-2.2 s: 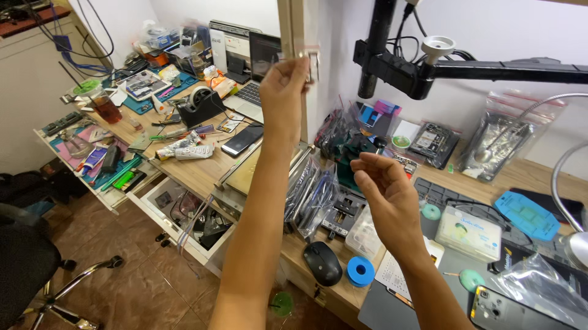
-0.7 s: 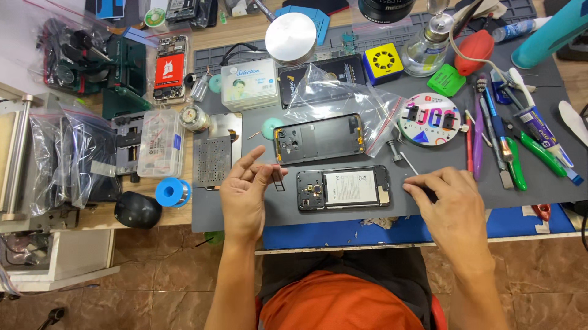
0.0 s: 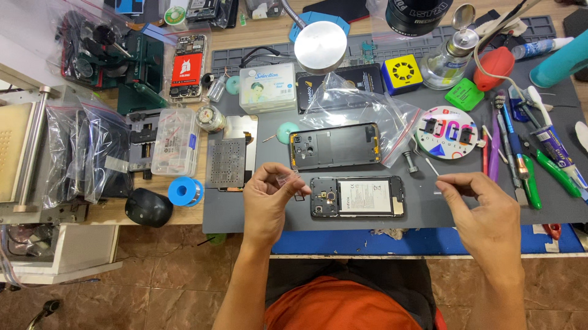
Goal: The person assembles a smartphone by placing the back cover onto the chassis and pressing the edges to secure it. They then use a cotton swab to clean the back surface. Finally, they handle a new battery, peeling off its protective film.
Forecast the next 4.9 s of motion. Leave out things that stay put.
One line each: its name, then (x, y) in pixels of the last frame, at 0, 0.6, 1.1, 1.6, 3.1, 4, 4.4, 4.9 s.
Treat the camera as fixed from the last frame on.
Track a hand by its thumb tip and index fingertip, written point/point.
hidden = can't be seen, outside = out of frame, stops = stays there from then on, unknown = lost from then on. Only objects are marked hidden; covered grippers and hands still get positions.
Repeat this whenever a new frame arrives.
black phone back cover: (334, 147) (334, 147) (334, 147) (334, 147) (334, 147) (351, 136) (357, 139) (396, 113)
small clear zip bag: (296, 186) (294, 167) (312, 149) (298, 149) (291, 165) stops
black SIM card tray: (299, 192) (301, 184) (310, 155) (297, 159) hidden (276, 161) stops
large clear zip bag: (366, 115) (366, 115) (366, 115) (366, 115) (366, 115) (350, 104) stops
left hand: (301, 179)/(291, 174) (301, 178)/(305, 164) (320, 160)/(319, 151) (283, 147)/(266, 127) (290, 132)/(291, 134) (264, 162)/(266, 158) (303, 175)/(305, 159) (309, 186)/(304, 166)
right hand: (442, 186)/(440, 182) (440, 184)/(442, 175) (409, 164)/(412, 153) (442, 178)/(438, 167) (431, 168)/(428, 160) (394, 142)/(386, 132) (393, 147)/(391, 138) (435, 122)/(436, 110)

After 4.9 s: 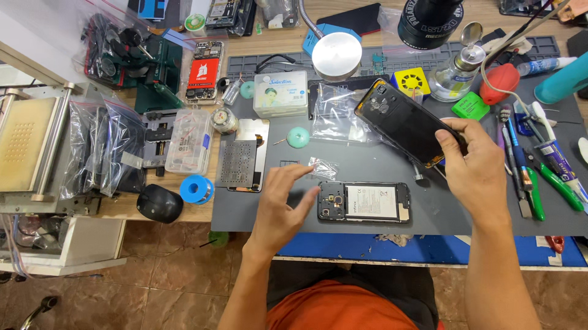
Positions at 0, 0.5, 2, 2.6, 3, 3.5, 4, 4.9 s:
black phone back cover: (404, 123) (362, 150) (392, 155) (341, 166) (334, 166) (323, 162) stops
smartphone chassis with battery: (364, 203) (365, 203) (333, 160) (336, 168) (330, 168) (320, 166) stops
left hand: (317, 189)/(314, 170) (324, 225)/(327, 182) (332, 168)/(304, 116) (337, 178)/(323, 138) (333, 179)/(327, 139) (312, 163)/(314, 141) (315, 168)/(313, 140) (306, 161)/(315, 144)
right hand: (442, 134)/(442, 122) (393, 146)/(390, 142) (449, 165)/(409, 151) (354, 202)/(348, 171) (346, 206)/(339, 174) (342, 212)/(342, 179) (343, 218)/(345, 174) (359, 199)/(355, 175)

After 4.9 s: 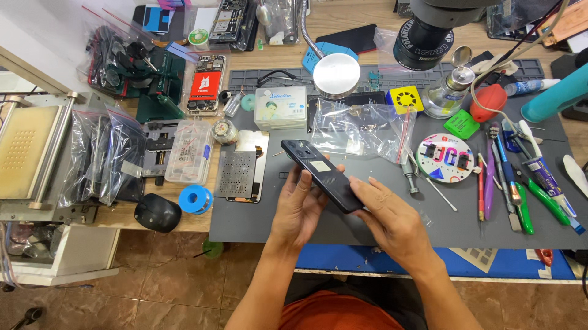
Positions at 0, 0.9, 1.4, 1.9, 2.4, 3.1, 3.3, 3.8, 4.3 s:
black phone back cover: (322, 175) (317, 177) (358, 187) (366, 205) (360, 209) (374, 202) (336, 203) (339, 212) (339, 213)
smartphone chassis with battery: (319, 179) (315, 179) (358, 188) (365, 207) (359, 210) (374, 202) (336, 204) (339, 214) (339, 215)
left hand: (307, 172)/(315, 156) (306, 171)/(316, 148) (336, 195)/(337, 165) (348, 204)/(352, 197) (344, 208)/(353, 204) (367, 207)/(371, 196) (358, 201)/(360, 201) (373, 215)/(376, 211) (373, 217)/(376, 209)
right hand: (358, 210)/(355, 187) (354, 218)/(346, 195) (388, 201)/(379, 185) (372, 219)/(375, 197) (377, 221)/(377, 205) (408, 203)/(399, 196) (382, 217)/(385, 194) (385, 219)/(382, 208) (387, 220)/(383, 212)

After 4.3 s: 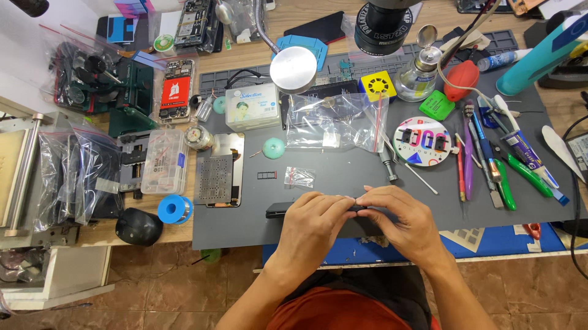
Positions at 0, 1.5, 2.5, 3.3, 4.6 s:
black phone back cover: (317, 209) (304, 212) (351, 214) (324, 201) (330, 200)
smartphone chassis with battery: (317, 211) (305, 213) (351, 218) (324, 201) (330, 201)
left hand: (351, 210)/(352, 202) (282, 224)/(286, 207) (338, 231)/(343, 217) (317, 192)/(320, 180) (317, 214)/(314, 197)
right hand: (365, 211)/(360, 203) (326, 227)/(321, 198) (366, 229)/(363, 219) (365, 185)/(359, 170) (356, 203)/(352, 194)

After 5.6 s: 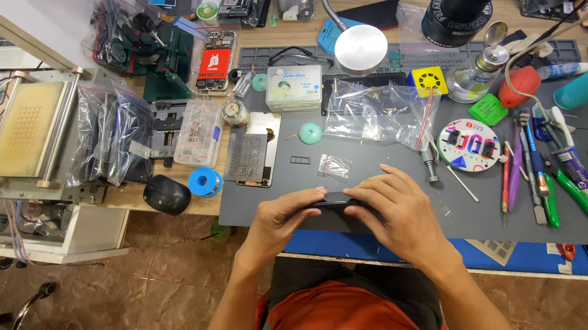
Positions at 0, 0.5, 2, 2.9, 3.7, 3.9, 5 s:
black phone back cover: (334, 203) (335, 199) (357, 195) (355, 197) (338, 191) (329, 193) (284, 204)
smartphone chassis with battery: (334, 204) (335, 200) (357, 195) (355, 197) (336, 190) (329, 193) (284, 204)
left hand: (318, 209)/(325, 195) (318, 205)/(325, 195) (358, 181)/(357, 179) (352, 172)/(356, 173) (328, 174)/(344, 185) (318, 173)/(330, 175) (265, 175)/(276, 179)
right hand: (347, 205)/(348, 194) (338, 198)/(342, 178) (362, 181)/(362, 167) (370, 171)/(366, 164) (336, 230)/(343, 207) (334, 234)/(335, 203) (315, 160)/(316, 155)

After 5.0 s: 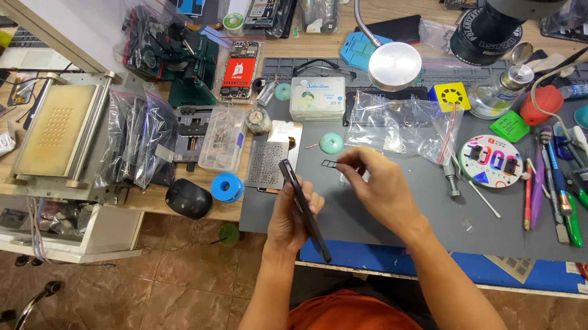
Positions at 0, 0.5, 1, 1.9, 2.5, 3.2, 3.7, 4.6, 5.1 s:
black phone back cover: (305, 211) (325, 213) (377, 203) (387, 211) (355, 199) (349, 211) (356, 210) (368, 223) (354, 217)
smartphone chassis with battery: (305, 211) (325, 213) (377, 203) (387, 211) (355, 199) (349, 211) (356, 210) (368, 223) (354, 217)
black SIM card tray: (331, 164) (382, 185) (390, 177) (390, 177) (390, 177) (378, 181) (377, 187) hidden hidden
left hand: (288, 182)/(298, 186) (311, 181)/(326, 188) (372, 207)/(348, 168) (380, 222)/(385, 214) (348, 195)/(353, 185) (338, 190)/(340, 173) (353, 198)/(347, 178) (368, 206)/(368, 184) (350, 198)/(351, 179)
right hand: (339, 169)/(340, 163) (392, 179)/(388, 175) (399, 217)/(393, 199) (391, 220)/(394, 209) (382, 223)/(371, 205) (385, 181)/(396, 177) (383, 187)/(398, 187) (385, 195)/(378, 178) (373, 204)/(363, 186)

